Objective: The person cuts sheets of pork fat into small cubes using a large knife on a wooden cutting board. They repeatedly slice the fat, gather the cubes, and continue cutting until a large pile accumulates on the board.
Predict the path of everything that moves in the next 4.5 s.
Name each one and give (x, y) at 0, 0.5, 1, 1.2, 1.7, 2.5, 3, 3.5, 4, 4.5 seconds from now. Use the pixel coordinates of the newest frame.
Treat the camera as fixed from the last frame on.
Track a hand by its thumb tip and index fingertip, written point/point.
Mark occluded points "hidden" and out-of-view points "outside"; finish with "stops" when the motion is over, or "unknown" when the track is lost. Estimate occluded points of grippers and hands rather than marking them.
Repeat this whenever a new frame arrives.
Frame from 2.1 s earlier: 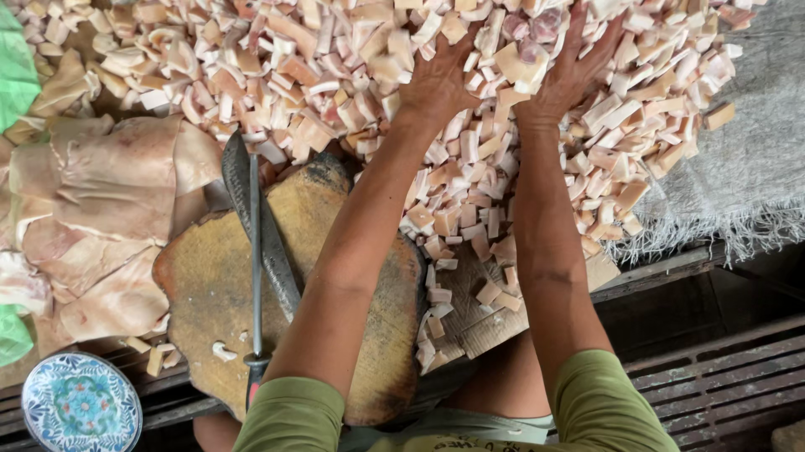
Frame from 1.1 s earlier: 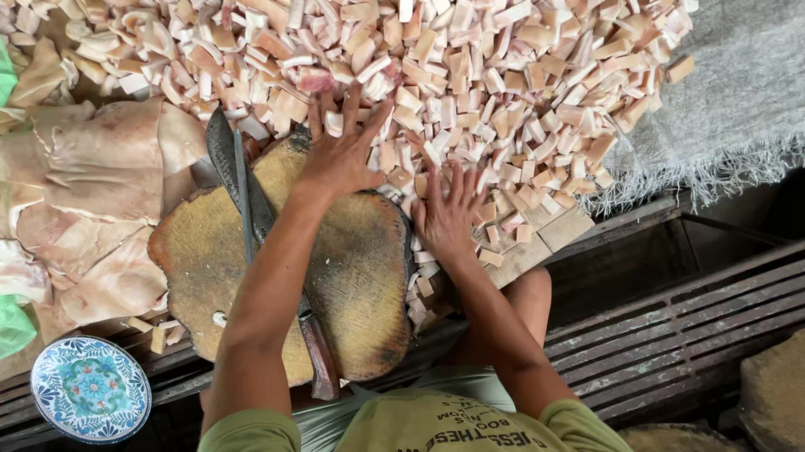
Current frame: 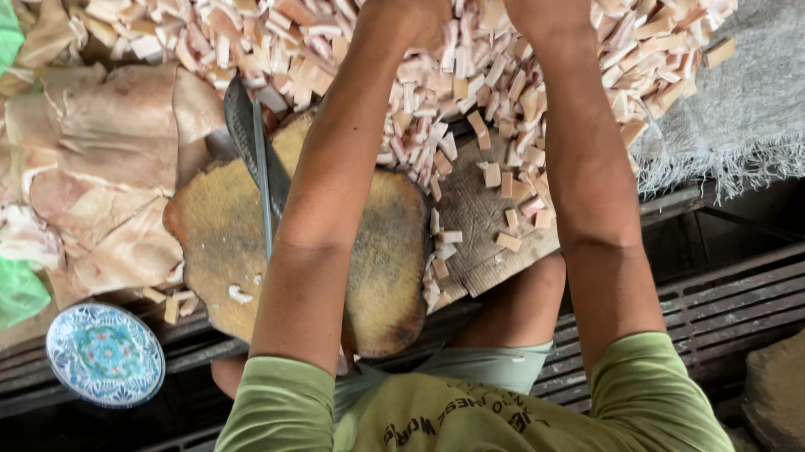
heap of pork fat cubes: (472, 75) (507, 128) (542, 148) (542, 148) (542, 148) (542, 148) (506, 111) (480, 62) (441, 145) (495, 451)
left hand: (436, 24)/(433, 7) (448, 197)/(450, 180) (435, 186)/(448, 174) (436, 186)/(444, 169) (437, 188)/(444, 164) (434, 185)/(439, 148) (425, 176)/(420, 139) (422, 178)/(417, 150) (422, 179)/(417, 145) (408, 194)/(395, 156)

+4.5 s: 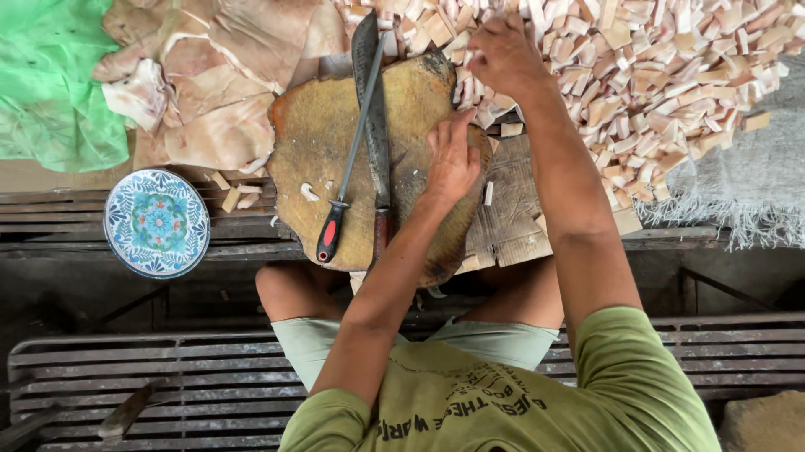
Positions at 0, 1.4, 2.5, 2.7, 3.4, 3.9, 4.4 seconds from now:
large knife with wooden handle: (379, 151) (408, 182) (451, 258) (663, 216) (561, 225) (428, 253) (497, 239)
honing steel with red and black handle: (353, 151) (350, 171) (404, 257) (491, 296) (395, 286) (350, 190) (301, 174)
left hand: (468, 148)/(471, 107) (342, 234)/(335, 231) (355, 337)/(353, 325) (389, 365)/(384, 352) (333, 364)/(328, 357) (332, 239)/(326, 232) (390, 192)/(362, 147)
right hand: (474, 66)/(472, 50) (421, 277)/(420, 255) (467, 355)/(472, 348) (513, 305)/(518, 304) (550, 306)/(559, 302) (453, 349)/(458, 348) (486, 322)/(486, 306)

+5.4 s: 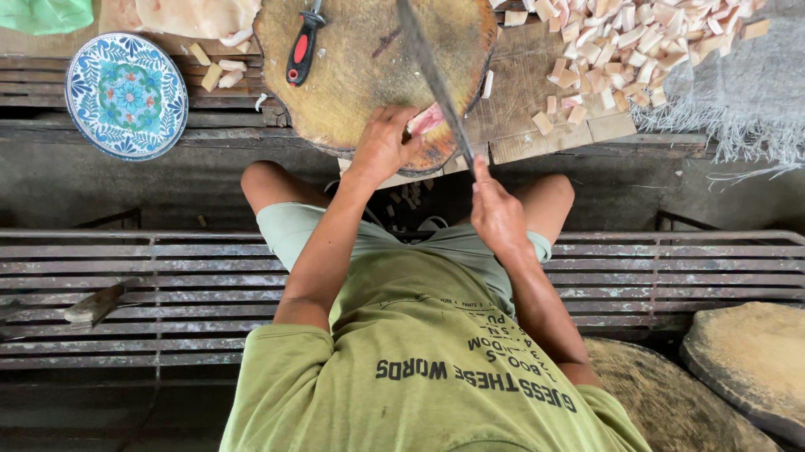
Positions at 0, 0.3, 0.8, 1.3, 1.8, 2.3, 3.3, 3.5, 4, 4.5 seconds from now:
large knife with wooden handle: (447, 107) (479, 108) (515, 104) (496, 117) (460, 136) (516, 94) outside outside outside (342, 12)
left hand: (418, 140)/(414, 110) (418, 138)/(414, 112) (416, 137)/(412, 118) (419, 143)/(404, 117) (400, 146)/(395, 124) (364, 113)/(357, 96) outside outside outside outside
right hand: (478, 188)/(484, 155) (492, 197)/(501, 166) (506, 197)/(518, 170) (497, 208)/(510, 181) (485, 217)/(492, 194) (508, 162)/(519, 141) (338, 60)/(342, 29) (323, 56)/(325, 25) (324, 50)/(323, 18) (357, 66)/(358, 29)

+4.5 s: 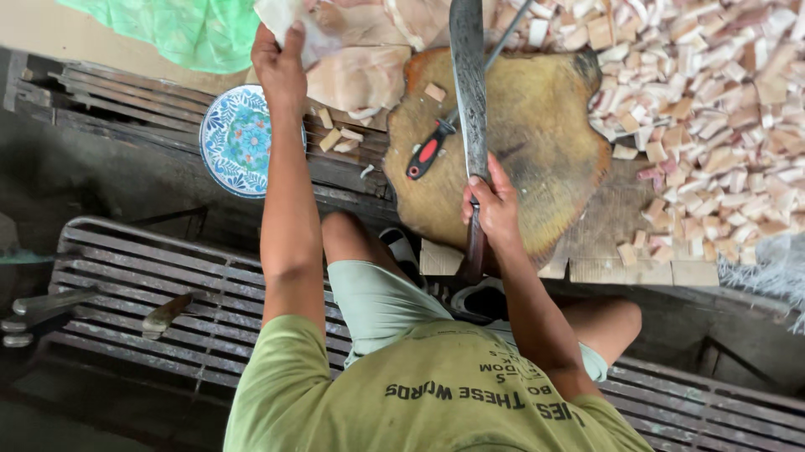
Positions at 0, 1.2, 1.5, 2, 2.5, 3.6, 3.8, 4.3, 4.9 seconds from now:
large knife with wooden handle: (474, 138) (599, 265) (598, 252) (593, 241) (565, 251) (557, 272) (567, 268) (559, 248) (607, 278)
white slab of pork fat: (292, 23) (570, 246) (585, 254) (577, 245) (538, 245) (531, 252) (535, 249) (535, 240) (521, 257)
left hand: (301, 31)/(298, 18) (538, 225)/(521, 186) (550, 235)/(534, 186) (543, 205)/(531, 189) (505, 254)/(476, 197) (510, 282)/(521, 242) (510, 265)/(521, 245) (507, 259)/(515, 242) (503, 265)/(531, 226)
right hand: (474, 185)/(483, 153) (585, 305)/(604, 279) (583, 296)/(599, 266) (583, 286)/(601, 258) (569, 340)/(585, 313) (565, 348)/(578, 320) (573, 343)/(588, 315) (561, 322)/(579, 290) (591, 327)/(617, 297)

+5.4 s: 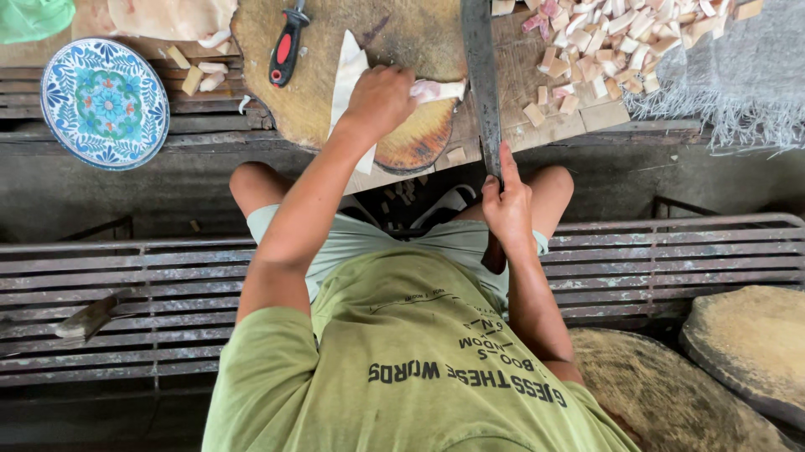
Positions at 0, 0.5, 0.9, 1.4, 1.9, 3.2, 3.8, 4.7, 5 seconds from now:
large knife with wooden handle: (487, 113) (458, 92) (484, 90) (456, 89) (447, 88) (495, 96) (444, 116) (450, 106) (445, 102)
white slab of pork fat: (350, 85) (350, 85) (350, 85) (350, 85) (350, 85) (350, 85) (354, 99) (398, 106) (380, 81)
left hand: (415, 98)/(407, 85) (397, 111)/(405, 90) (409, 111)/(413, 92) (416, 105)/(416, 88) (421, 102)/(415, 85) (418, 112)/(408, 105) (366, 115)/(327, 87) (398, 64)/(376, 51) (369, 94)/(346, 76)
right hand: (493, 178)/(506, 141) (484, 176)/(489, 131) (488, 170)/(498, 132) (484, 168)/(490, 126) (478, 169)/(480, 128) (491, 173)/(505, 137) (480, 199)/(482, 161) (471, 169)/(475, 135) (470, 184)/(474, 145)

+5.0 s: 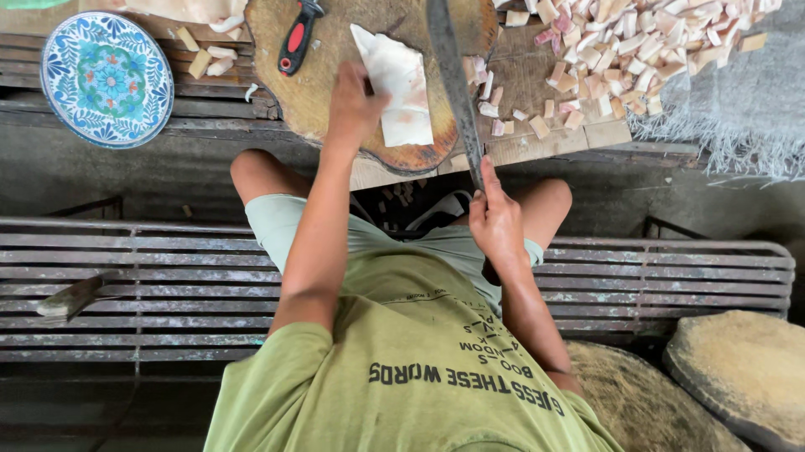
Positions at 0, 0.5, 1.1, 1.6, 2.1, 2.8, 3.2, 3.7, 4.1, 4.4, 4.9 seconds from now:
large knife with wooden handle: (463, 113) (436, 117) (438, 139) (465, 146) (479, 107) (477, 124) (482, 109) (508, 107) (458, 108) (505, 108) (505, 107)
white slab of pork fat: (399, 85) (403, 92) (398, 100) (393, 82) (391, 110) (326, 46) (340, 54) stops
white strip of pork fat: hidden hidden hidden hidden (426, 117) (426, 117) (454, 124) (427, 133) (426, 137) (431, 137) (434, 132)
left hand: (386, 98)/(365, 77) (410, 136)/(398, 116) (420, 166)/(409, 138) (401, 117)/(399, 104) (404, 161)/(402, 142) (339, 61)/(312, 34) (435, 126)/(438, 89) (397, 145)/(387, 133) (392, 148)/(387, 139) (401, 142)/(395, 133) (409, 137)/(404, 131)
right hand: (480, 196)/(488, 158) (475, 212)/(473, 173) (485, 219)/(482, 183) (498, 219)/(499, 186) (495, 201)/(507, 175) (485, 204)/(497, 168) (511, 189)/(513, 156) (516, 181)/(527, 146) (494, 202)/(502, 165) (514, 199)/(527, 164) (510, 196)/(525, 162)

